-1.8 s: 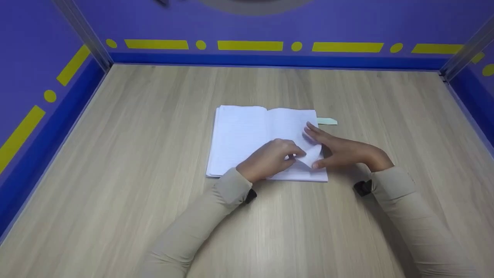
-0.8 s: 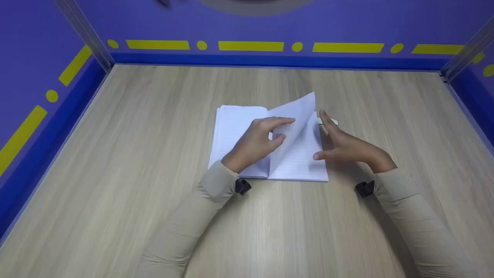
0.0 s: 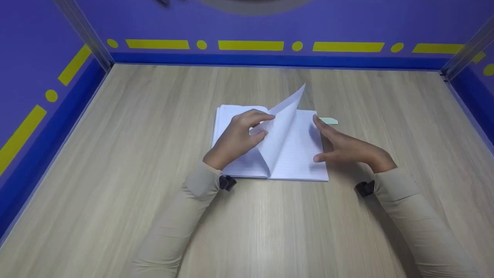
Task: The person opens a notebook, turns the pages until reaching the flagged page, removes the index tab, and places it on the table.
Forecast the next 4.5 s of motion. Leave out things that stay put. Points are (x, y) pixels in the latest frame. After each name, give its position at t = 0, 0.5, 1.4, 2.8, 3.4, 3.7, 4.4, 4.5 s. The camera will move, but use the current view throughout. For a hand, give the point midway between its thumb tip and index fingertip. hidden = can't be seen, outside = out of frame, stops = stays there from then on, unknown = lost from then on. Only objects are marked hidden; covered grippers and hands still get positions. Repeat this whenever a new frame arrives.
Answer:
left hand: (272, 127) (268, 134) (242, 159) (237, 158) (237, 159) (237, 158) (242, 151) (246, 148)

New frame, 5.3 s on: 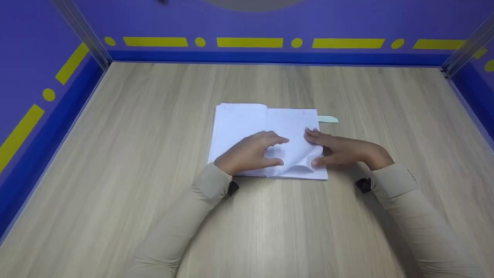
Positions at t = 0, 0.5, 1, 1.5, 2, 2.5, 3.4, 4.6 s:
left hand: (288, 155) (305, 163) (308, 168) (307, 165) (305, 162) (300, 143) (273, 125) (257, 138)

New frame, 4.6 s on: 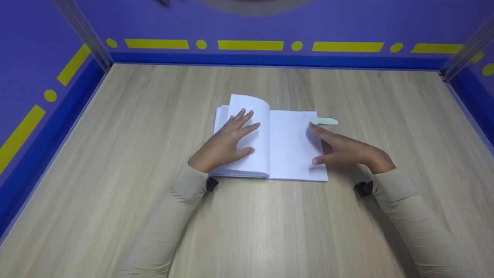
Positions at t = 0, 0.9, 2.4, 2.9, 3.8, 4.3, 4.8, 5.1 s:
left hand: (258, 139) (246, 160) stops
right hand: (313, 146) (312, 156) (319, 125) (320, 118) (322, 123) (324, 124) (329, 121) (331, 123)

